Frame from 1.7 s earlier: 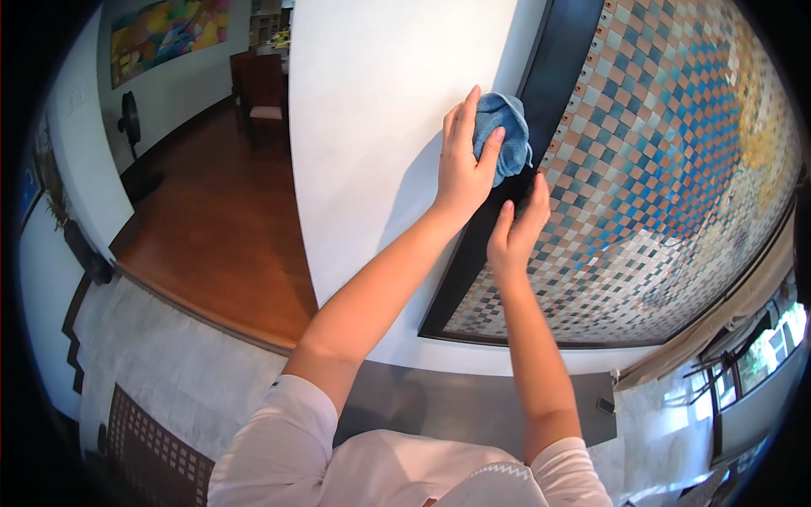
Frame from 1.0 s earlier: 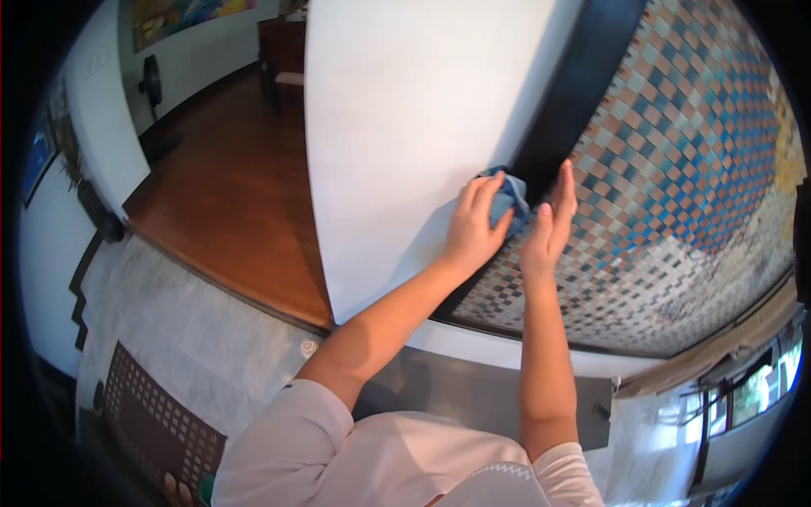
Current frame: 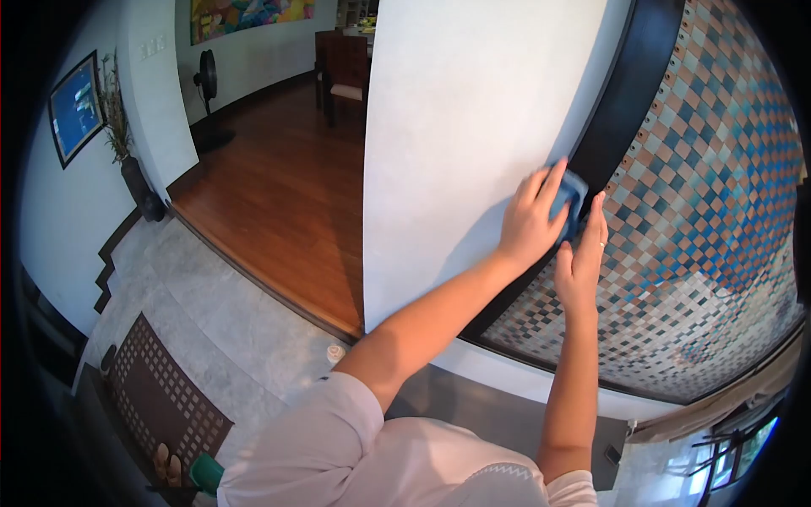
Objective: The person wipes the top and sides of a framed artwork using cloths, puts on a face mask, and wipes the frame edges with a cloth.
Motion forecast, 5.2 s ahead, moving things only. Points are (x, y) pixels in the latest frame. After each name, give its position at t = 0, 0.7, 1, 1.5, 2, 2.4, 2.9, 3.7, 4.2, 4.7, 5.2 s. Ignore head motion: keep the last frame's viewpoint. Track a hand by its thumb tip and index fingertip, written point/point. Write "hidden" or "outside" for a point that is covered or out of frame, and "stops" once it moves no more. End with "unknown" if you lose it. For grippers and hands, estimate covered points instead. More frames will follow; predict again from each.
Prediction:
blue cleaning cloth: (566, 200) (571, 194) (554, 217) (547, 228) (525, 256) (552, 226) (548, 236) (508, 287) (493, 302) (496, 304) (482, 319)
left hand: (565, 201)/(562, 158) (568, 198)/(567, 156) (549, 227)/(549, 186) (544, 234)/(542, 195) (525, 260)/(524, 230) (552, 225)/(550, 186) (548, 240)/(541, 202) (506, 289)/(501, 260) (494, 304)/(490, 278) (495, 303)/(490, 273) (483, 318)/(475, 295)
right hand: (570, 248)/(598, 197) (567, 252)/(590, 211) (564, 255)/(583, 214) (545, 256)/(570, 221) (531, 279)/(565, 245) (529, 277)/(567, 244) (534, 285)/(577, 247) unknown

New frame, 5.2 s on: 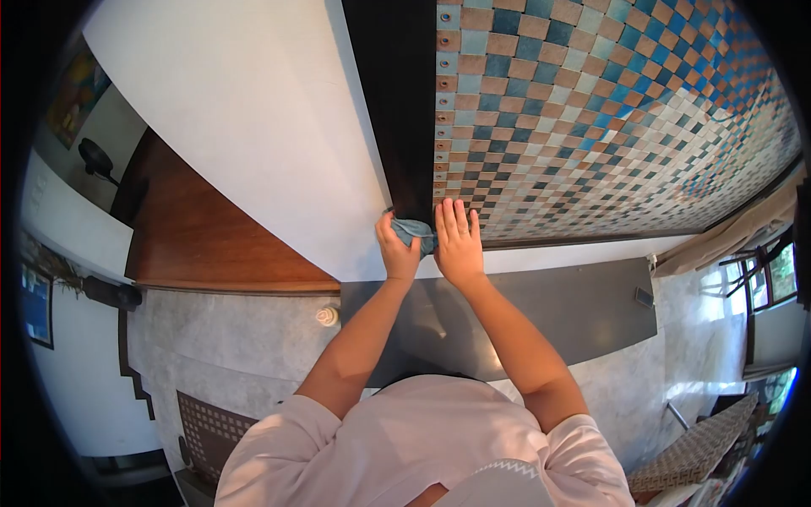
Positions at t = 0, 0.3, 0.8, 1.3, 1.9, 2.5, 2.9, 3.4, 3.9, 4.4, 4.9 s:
blue cleaning cloth: (413, 234) (417, 248) (415, 260) (408, 194) (419, 267) (423, 305) (432, 275) (425, 262) (423, 260) (451, 273) (434, 239)
left hand: (415, 232)/(389, 212) (416, 246)/(394, 227) (411, 257)/(398, 243) (409, 185)/(374, 164) (422, 256)/(405, 243) (423, 277)/(428, 280) (406, 264)/(409, 258) (403, 254)/(406, 254) (408, 251)/(413, 257) (426, 233)/(399, 240) (398, 222)/(392, 226)
right hand: (441, 240)/(438, 206) (441, 248)/(439, 212) (443, 254)/(440, 216) (441, 252)/(439, 218) (425, 295)/(436, 248) (419, 299)/(421, 294) (425, 276)/(439, 261) (414, 278)/(418, 256) (415, 273)/(417, 249) (444, 281)/(447, 255) (422, 262)/(424, 232)

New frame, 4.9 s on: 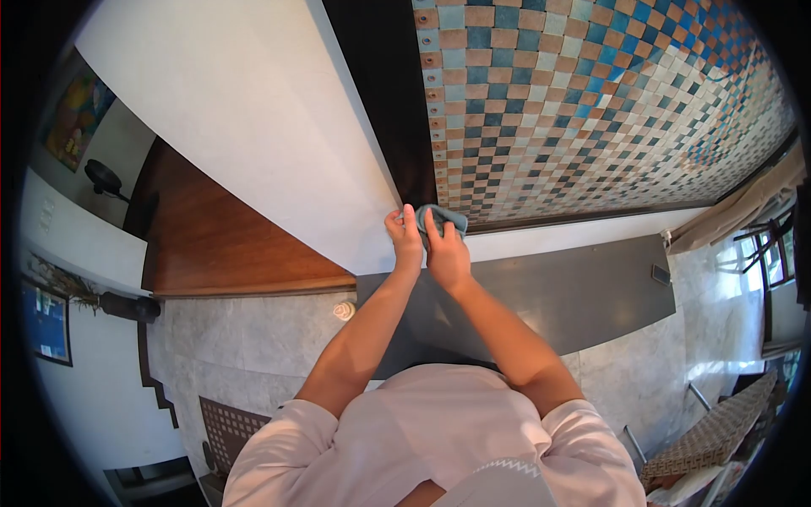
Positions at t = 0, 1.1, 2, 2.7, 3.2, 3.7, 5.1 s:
blue cleaning cloth: (442, 222) (454, 262) (483, 248) (486, 242) (516, 237) (495, 238) (560, 236)
left hand: (405, 207)/(400, 213) (426, 252)/(431, 245) (430, 262)/(440, 224) (432, 266)/(439, 226) (444, 266)/(440, 225) (445, 265)/(440, 225) (474, 252)/(445, 224)
right hand: (432, 246)/(432, 215) (454, 254)/(459, 239) (451, 252)/(450, 232) (455, 252)/(450, 230) (493, 246)/(486, 225) (469, 250)/(460, 228) (538, 239)/(533, 220)

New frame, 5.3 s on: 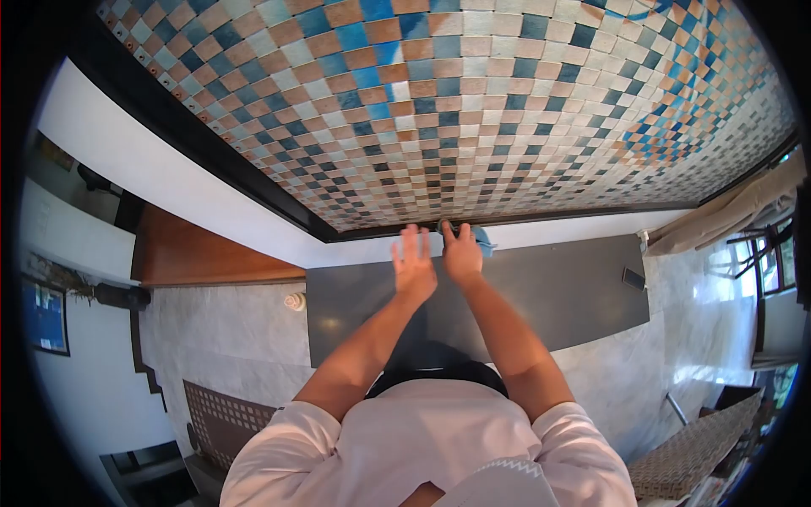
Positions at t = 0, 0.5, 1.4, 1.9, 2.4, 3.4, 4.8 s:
blue cleaning cloth: (476, 240) (485, 232) (565, 227) (587, 221) (620, 220) (658, 215) (709, 217)
left hand: (426, 263)/(416, 230) (433, 264)/(434, 227) (529, 252)/(525, 216) (519, 254)/(515, 219) (560, 252)/(557, 218) (621, 243)/(621, 210) (693, 232)/(697, 206)
right hand: (449, 246)/(446, 222) (461, 244)/(450, 221) (544, 235)/(535, 213) (576, 230)/(566, 212) (613, 227)/(608, 208) (651, 221)/(646, 204) (701, 218)/(700, 203)

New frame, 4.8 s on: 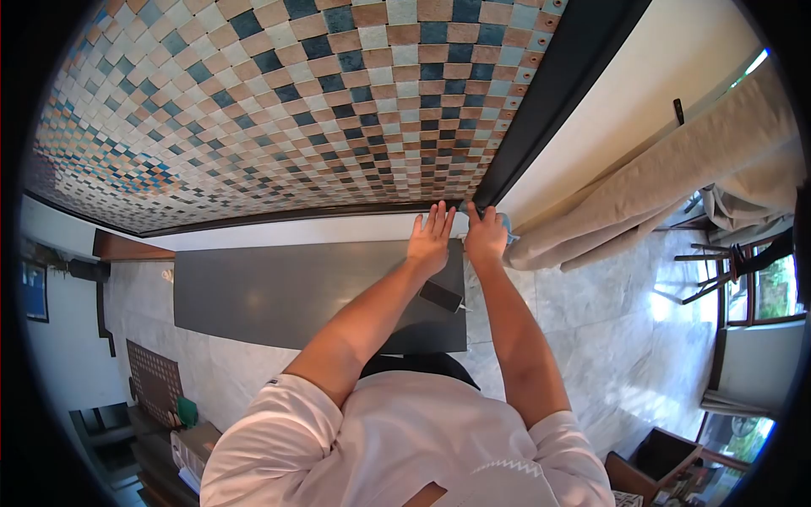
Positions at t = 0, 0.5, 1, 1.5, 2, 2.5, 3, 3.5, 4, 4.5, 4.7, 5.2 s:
blue cleaning cloth: (499, 228) (446, 247) (438, 255) (419, 272) (415, 271) (472, 244) (468, 218) (455, 245) (463, 220) (439, 239) (457, 225) (446, 241)
left hand: (446, 251)/(451, 209) (445, 242)/(442, 216) (430, 248)/(435, 227) (431, 224)/(426, 235) (425, 224)/(418, 222) (402, 237)/(410, 209) (403, 238)/(414, 209) stops
right hand: (475, 229)/(471, 203) (453, 243)/(455, 226) (449, 251)/(450, 240) (439, 254)/(434, 252) (427, 249)/(427, 237) (455, 226)/(471, 206) (454, 229)/(471, 204) (461, 240)/(473, 215) (455, 231)/(470, 203) (449, 233)/(455, 205) (456, 232)/(467, 202) (466, 237)/(478, 212)

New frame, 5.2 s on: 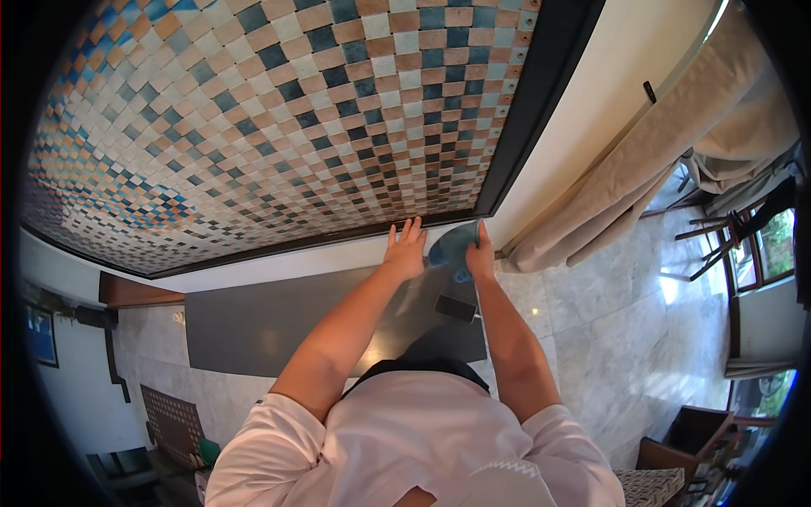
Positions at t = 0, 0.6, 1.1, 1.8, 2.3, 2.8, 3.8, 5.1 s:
blue cleaning cloth: (455, 250) (479, 238) (488, 235) (447, 242) (377, 250) (336, 258) (271, 268) (187, 280)
right hand: (473, 244)/(481, 218) (479, 242)/(485, 217) (483, 244)/(488, 216) (429, 253)/(437, 223) (362, 261)/(374, 235) (321, 272)/(328, 243) (260, 272)/(268, 254) (180, 281)/(186, 276)

